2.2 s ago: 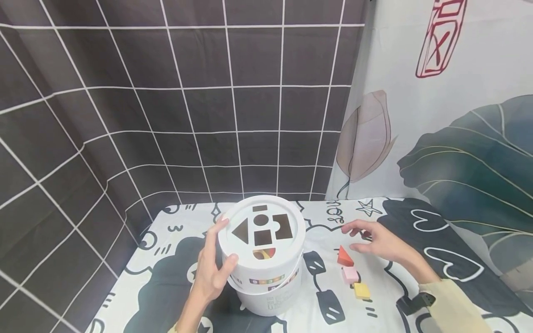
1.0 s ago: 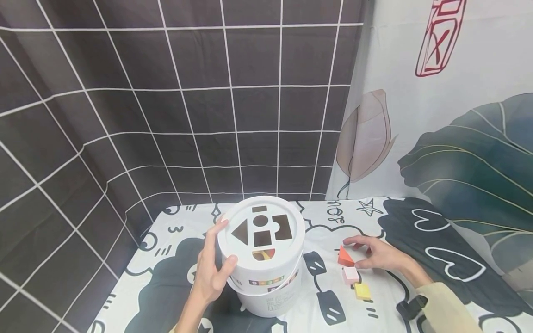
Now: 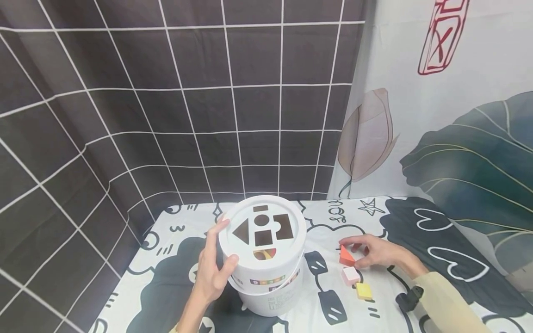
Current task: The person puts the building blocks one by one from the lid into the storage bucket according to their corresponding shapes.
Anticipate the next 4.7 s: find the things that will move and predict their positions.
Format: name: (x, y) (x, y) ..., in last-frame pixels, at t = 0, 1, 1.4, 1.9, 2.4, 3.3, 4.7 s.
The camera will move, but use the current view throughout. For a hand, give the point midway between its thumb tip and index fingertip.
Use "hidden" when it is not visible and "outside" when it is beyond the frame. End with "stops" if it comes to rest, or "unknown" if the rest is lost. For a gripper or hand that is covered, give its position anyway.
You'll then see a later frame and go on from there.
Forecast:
orange triangular block: (346, 256) (344, 253) (343, 245) (340, 235) (328, 224) (313, 215) (265, 216)
right hand: (352, 257) (350, 253) (349, 246) (347, 236) (335, 225) (319, 216) (272, 217)

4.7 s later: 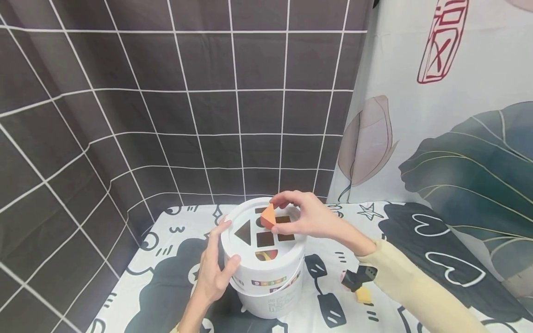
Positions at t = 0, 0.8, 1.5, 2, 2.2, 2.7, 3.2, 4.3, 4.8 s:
orange triangular block: (268, 217) (249, 223) (243, 231) hidden hidden hidden hidden hidden hidden
right hand: (275, 218) (255, 225) (249, 232) (286, 207) (310, 210) (339, 237) (352, 252) (357, 274) (356, 279)

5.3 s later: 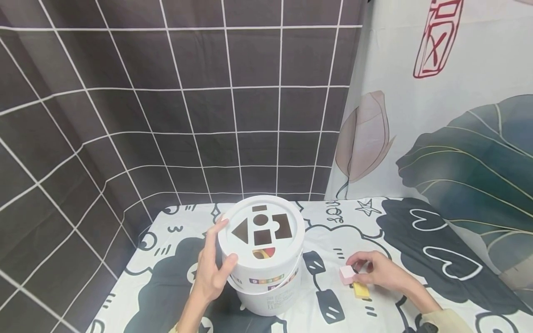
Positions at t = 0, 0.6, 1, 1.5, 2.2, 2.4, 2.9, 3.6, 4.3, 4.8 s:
pink cube block: (347, 275) (346, 264) (345, 252) (340, 236) (334, 218) (330, 216) (313, 214) (283, 218) (262, 231) (262, 235)
right hand: (355, 276) (354, 265) (353, 252) (347, 237) (343, 219) (339, 216) (322, 214) (293, 219) (272, 229) (275, 229)

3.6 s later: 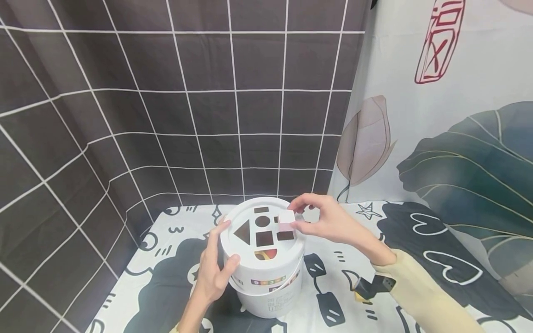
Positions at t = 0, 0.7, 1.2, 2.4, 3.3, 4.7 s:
pink cube block: (286, 219) (265, 231) (265, 236) (266, 235) hidden hidden
right hand: (295, 221) (274, 231) (277, 230) (266, 234) (284, 223) (365, 289)

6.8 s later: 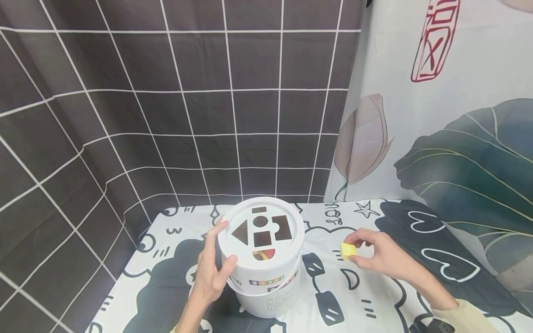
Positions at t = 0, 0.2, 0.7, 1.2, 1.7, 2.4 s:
yellow cube block: (348, 250) (345, 242) (326, 223) (302, 224) (284, 227) (267, 234)
right hand: (352, 255) (349, 247) (331, 228) (307, 226) (289, 229) (270, 236)

